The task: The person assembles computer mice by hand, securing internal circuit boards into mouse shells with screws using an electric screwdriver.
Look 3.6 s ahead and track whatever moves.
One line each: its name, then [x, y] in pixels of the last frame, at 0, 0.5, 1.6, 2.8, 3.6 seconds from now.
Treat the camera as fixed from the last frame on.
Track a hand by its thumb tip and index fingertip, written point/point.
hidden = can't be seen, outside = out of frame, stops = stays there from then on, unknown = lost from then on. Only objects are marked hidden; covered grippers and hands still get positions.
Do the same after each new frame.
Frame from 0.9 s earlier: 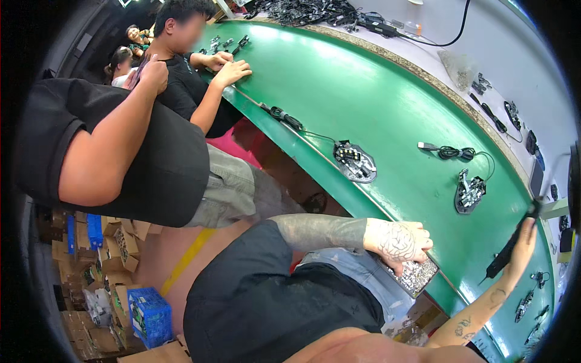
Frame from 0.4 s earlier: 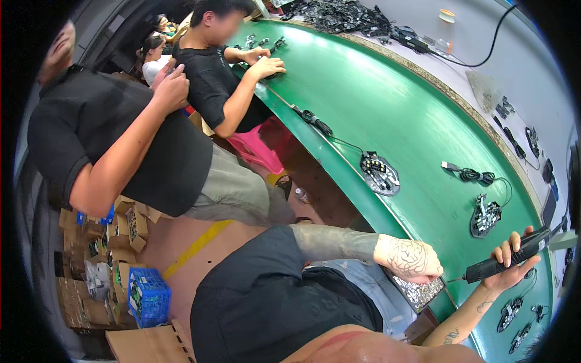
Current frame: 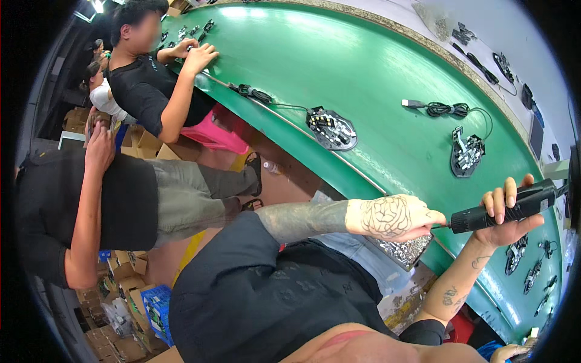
black electric screwdriver: [502, 209] [501, 212] [504, 205] [485, 158] [490, 165]
open mouse base with circuit board and USB cable: [331, 129] [331, 129] [331, 129] [404, 170] [411, 171]
small silver screw: hidden [432, 225] [428, 207] hidden hidden
left hand: [424, 236]/[439, 223] [426, 231]/[438, 216] [355, 125]/[339, 106] [403, 167]/[420, 145] [419, 174]/[431, 151]
right hand: [537, 223]/[527, 168] [537, 231]/[529, 172] [544, 235]/[531, 171] [497, 148]/[490, 121] [526, 173]/[511, 131]

